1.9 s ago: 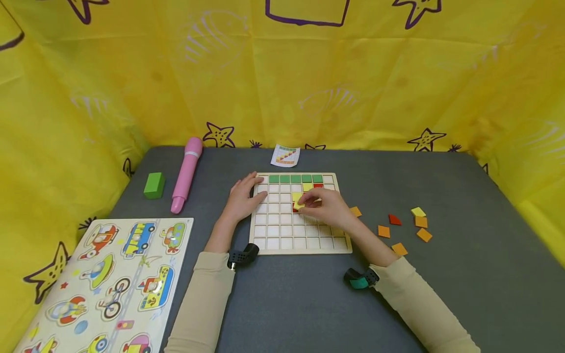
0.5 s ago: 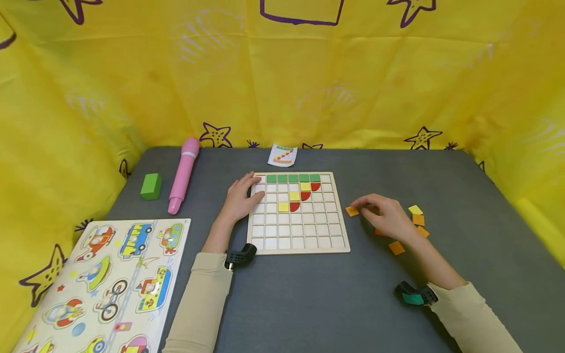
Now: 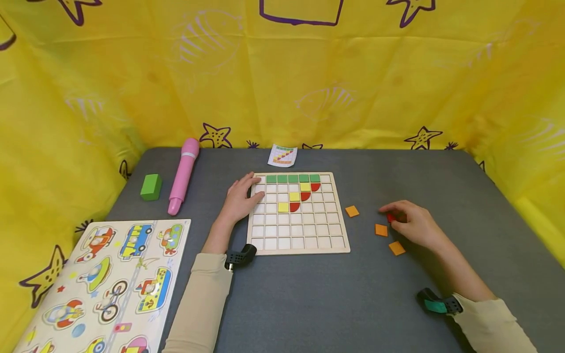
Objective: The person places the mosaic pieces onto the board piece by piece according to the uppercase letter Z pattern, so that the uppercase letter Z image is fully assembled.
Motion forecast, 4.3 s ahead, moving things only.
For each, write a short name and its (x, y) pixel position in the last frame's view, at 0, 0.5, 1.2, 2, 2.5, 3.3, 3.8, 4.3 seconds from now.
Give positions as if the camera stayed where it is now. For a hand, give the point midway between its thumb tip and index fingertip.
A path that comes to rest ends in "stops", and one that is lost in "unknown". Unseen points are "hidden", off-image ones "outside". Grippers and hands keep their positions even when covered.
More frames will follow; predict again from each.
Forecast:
red quarter-circle tile: (391, 219) (380, 212) (369, 209) (307, 215) (285, 217) stops
right hand: (384, 217) (380, 213) (368, 210) (302, 218) (279, 220) (283, 217) (309, 211) (374, 206)

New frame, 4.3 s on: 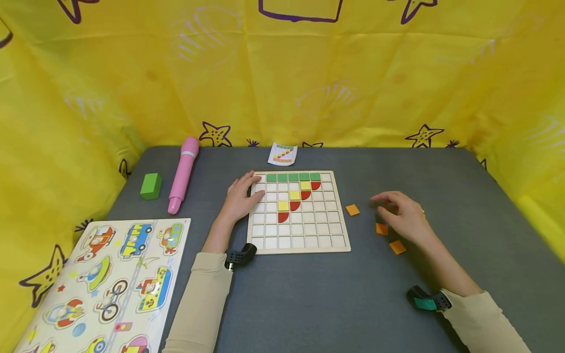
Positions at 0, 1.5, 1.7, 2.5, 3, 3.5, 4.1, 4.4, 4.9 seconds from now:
yellow square tile: hidden (376, 207) (370, 207) (310, 217) (275, 221) (270, 217) stops
right hand: (374, 205) (374, 209) (369, 208) (310, 220) (274, 225) (269, 222) (319, 208) (351, 207) (352, 209)

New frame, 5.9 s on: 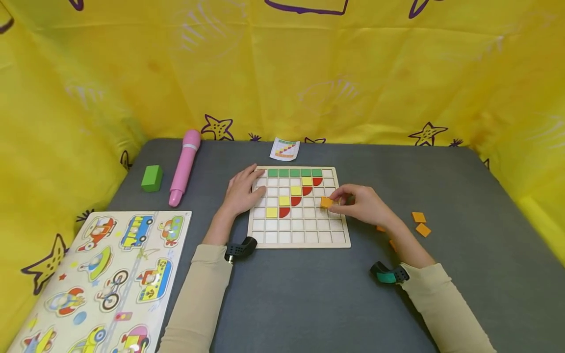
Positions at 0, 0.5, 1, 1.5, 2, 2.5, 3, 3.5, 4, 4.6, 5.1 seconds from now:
orange square tile: (327, 202) (291, 217) (273, 223) stops
orange square tile: (380, 228) (380, 228) (380, 228) (380, 228) (380, 228) (380, 228) (383, 225) (373, 222) (352, 219) (310, 221) (288, 223)
right hand: (328, 207) (293, 222) (273, 226) (274, 226) (304, 222) (359, 222) (382, 226) (375, 224) (355, 222) (312, 225) (289, 226)

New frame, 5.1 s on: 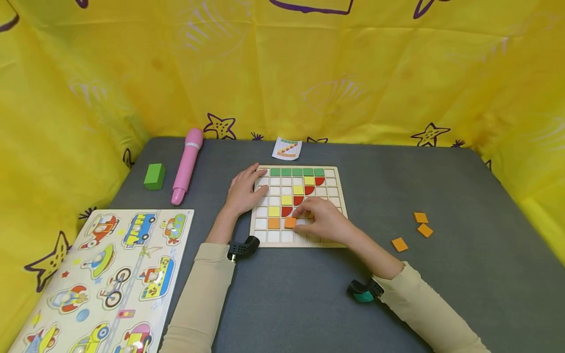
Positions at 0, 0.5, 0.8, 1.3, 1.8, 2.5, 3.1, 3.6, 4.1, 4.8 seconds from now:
orange square tile: (400, 244) (400, 244) (400, 244) (400, 244) (392, 239) (382, 232) (381, 232) (355, 226) (318, 225) (301, 223)
right hand: (291, 226) (288, 225) (291, 226) (323, 225) (372, 236) (380, 234) (384, 237) (355, 230) (319, 229) (301, 225)

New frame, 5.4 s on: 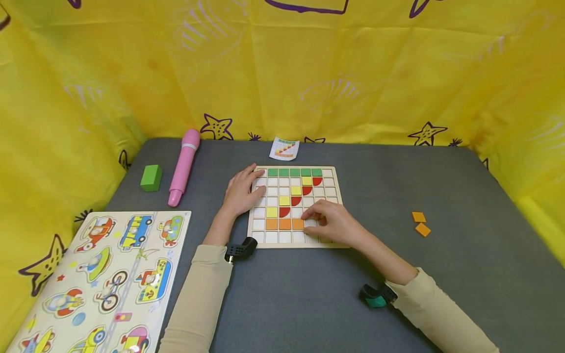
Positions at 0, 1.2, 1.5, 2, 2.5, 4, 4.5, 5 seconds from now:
orange square tile: (418, 217) (418, 217) (414, 214) (398, 214) (387, 215) (318, 223) (311, 224) (311, 224)
right hand: (301, 227) (400, 216) (403, 216) (393, 213) (387, 217) (318, 225) (313, 227) (323, 221)

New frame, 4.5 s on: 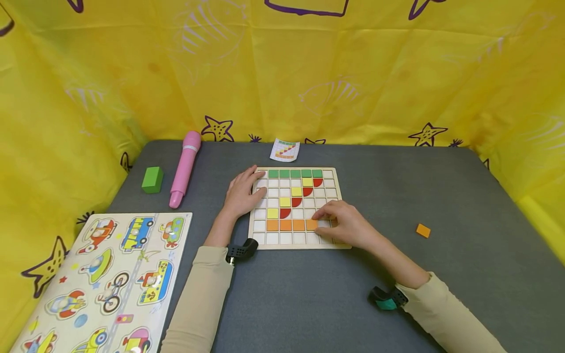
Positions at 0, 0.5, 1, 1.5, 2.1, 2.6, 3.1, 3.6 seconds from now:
orange square tile: (423, 230) (423, 230) (423, 230) (423, 230) (398, 224) (391, 224) (377, 223) (347, 219)
right hand: (313, 228) (323, 222) (367, 220) (411, 226) (395, 225) (391, 225) (378, 224) (348, 221)

